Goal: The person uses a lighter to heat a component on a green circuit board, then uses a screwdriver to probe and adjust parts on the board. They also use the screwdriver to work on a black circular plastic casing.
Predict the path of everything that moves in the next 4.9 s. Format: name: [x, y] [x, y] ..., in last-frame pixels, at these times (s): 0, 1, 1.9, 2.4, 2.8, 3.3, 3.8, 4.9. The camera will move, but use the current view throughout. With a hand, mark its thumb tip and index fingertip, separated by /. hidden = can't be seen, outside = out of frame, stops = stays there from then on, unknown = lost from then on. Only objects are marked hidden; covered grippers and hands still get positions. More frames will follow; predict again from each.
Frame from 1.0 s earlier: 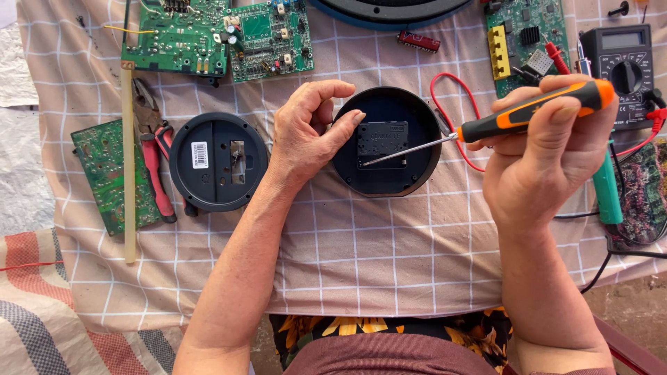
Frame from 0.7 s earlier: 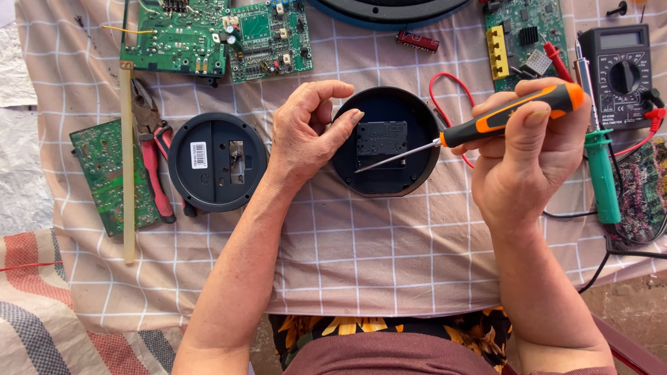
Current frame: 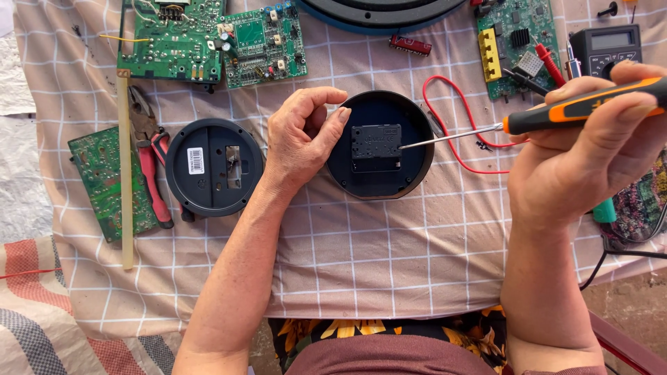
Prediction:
orange and black screwdriver: [537, 120] [533, 132] [529, 129] [516, 125] [488, 123] [486, 130] [488, 131] [439, 130]
left hand: [346, 112]/[344, 99] [346, 111]/[344, 99] [344, 110]/[344, 98] [344, 111]/[344, 97] [343, 111]/[343, 98] [345, 110]/[345, 98] [341, 106]/[346, 98] [336, 100]/[340, 93]
right hand: [645, 104]/[620, 85] [625, 132]/[619, 109] [569, 127]/[611, 111] [578, 112]/[593, 90] [538, 118]/[549, 93] [528, 138]/[551, 106] [536, 123]/[554, 97] [447, 89]/[458, 78]

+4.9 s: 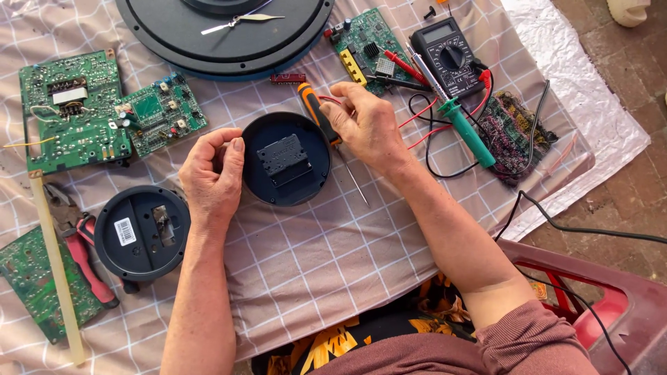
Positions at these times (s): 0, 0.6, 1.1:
green-handled soldering iron: [454, 115] [444, 105] [430, 81]
right hand: [324, 104]/[331, 93] [427, 88]/[445, 83] [435, 88]/[430, 75]

